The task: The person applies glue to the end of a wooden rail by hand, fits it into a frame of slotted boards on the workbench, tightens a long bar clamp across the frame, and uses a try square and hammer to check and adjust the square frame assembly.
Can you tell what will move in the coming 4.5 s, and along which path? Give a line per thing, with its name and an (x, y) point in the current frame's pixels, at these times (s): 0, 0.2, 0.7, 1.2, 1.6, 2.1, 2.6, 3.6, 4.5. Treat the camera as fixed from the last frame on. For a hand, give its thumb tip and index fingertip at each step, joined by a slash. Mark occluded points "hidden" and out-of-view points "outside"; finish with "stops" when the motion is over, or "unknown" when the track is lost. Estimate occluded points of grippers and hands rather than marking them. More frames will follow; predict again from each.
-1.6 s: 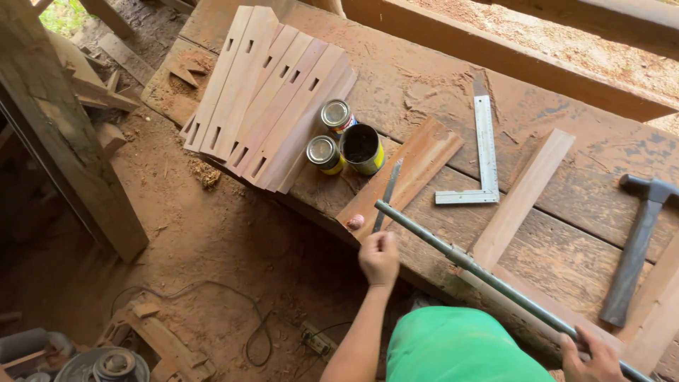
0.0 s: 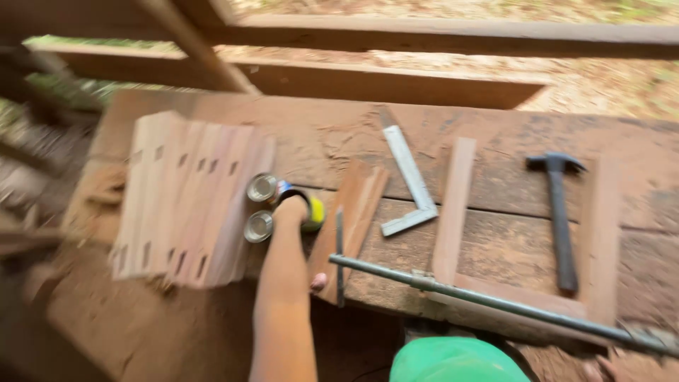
black claw hammer: (559, 215) (559, 215) (559, 215) (561, 205) (545, 214) outside outside outside outside
small nail: hidden hidden hidden hidden hidden hidden (589, 327) (590, 299) (587, 292)
left hand: (303, 208)/(300, 205) (301, 203)/(293, 200) (311, 193)/(303, 193) (263, 205)/(264, 206) (298, 300)/(301, 296) (547, 329)/(548, 323) (600, 324)/(597, 320) (591, 300)/(589, 294) (590, 289)/(586, 289)
right hand: (602, 376)/(604, 352) outside/(615, 377) (585, 378)/(596, 364) (551, 260)/(568, 238) (532, 258)/(542, 245) (657, 293)/(658, 282) outside outside outside

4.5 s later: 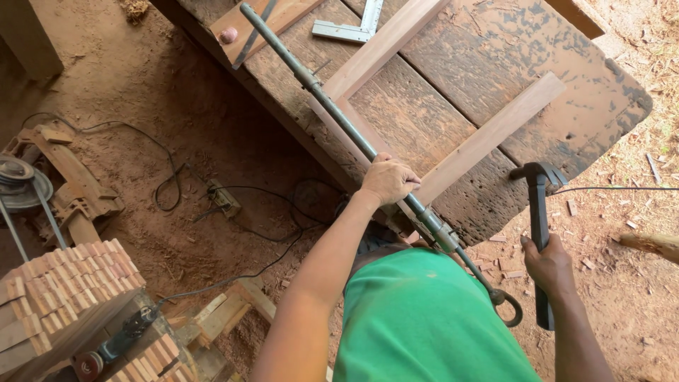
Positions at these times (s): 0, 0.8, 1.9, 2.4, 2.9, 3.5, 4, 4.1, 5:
black claw hammer: (540, 233) (539, 233) (477, 208) (474, 211) (490, 203) (513, 196) (506, 201) (478, 198) (504, 186)
left hand: (417, 181)/(417, 184) (417, 178)/(419, 181) (416, 185)/(418, 183) (416, 184)/(416, 183) (401, 157)/(417, 152) (378, 138)/(349, 154) (380, 137)/(351, 151) stops
right hand: (525, 241)/(532, 247) (524, 240)/(533, 246) (481, 244)/(484, 224) (482, 246)/(484, 230) (494, 241)/(496, 234) (514, 237)/(518, 220) (510, 233)/(509, 212) (498, 226)/(499, 216) (503, 221)/(506, 215)

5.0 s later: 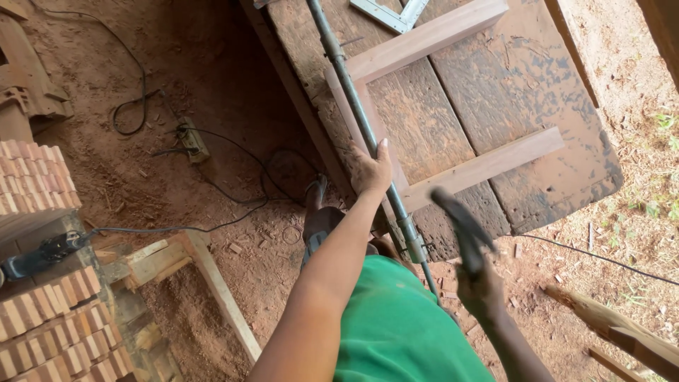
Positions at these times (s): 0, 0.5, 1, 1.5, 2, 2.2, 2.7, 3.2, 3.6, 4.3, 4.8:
black claw hammer: (467, 236) (440, 233) (440, 230) (447, 220) (456, 217) (476, 236) (459, 225) (439, 223) (466, 227) (464, 214) (453, 220)
right hand: (457, 265)/(461, 261) (447, 260)/(453, 261) (443, 258)/(449, 261) (443, 254)/(454, 253) (449, 251)/(459, 248) (452, 256)/(462, 251) (448, 253)/(460, 253) (441, 251)/(452, 249) (445, 250)/(461, 253) (451, 247)/(461, 247) (443, 248)/(455, 242)

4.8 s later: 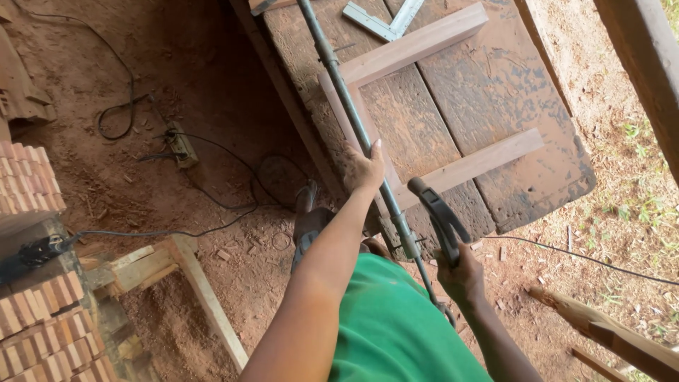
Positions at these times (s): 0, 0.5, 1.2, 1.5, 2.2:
black claw hammer: (442, 225) (434, 225) (497, 261) (486, 275) (406, 233)
left hand: (378, 144)/(348, 146) (381, 147)/(350, 148) (321, 152)/(314, 151) (249, 83)/(248, 81) (259, 33)/(261, 32)
right hand: (433, 253)/(445, 247) (433, 255)/(447, 258) (484, 262)/(481, 277) (478, 278)/(470, 283) (398, 225)/(401, 229)

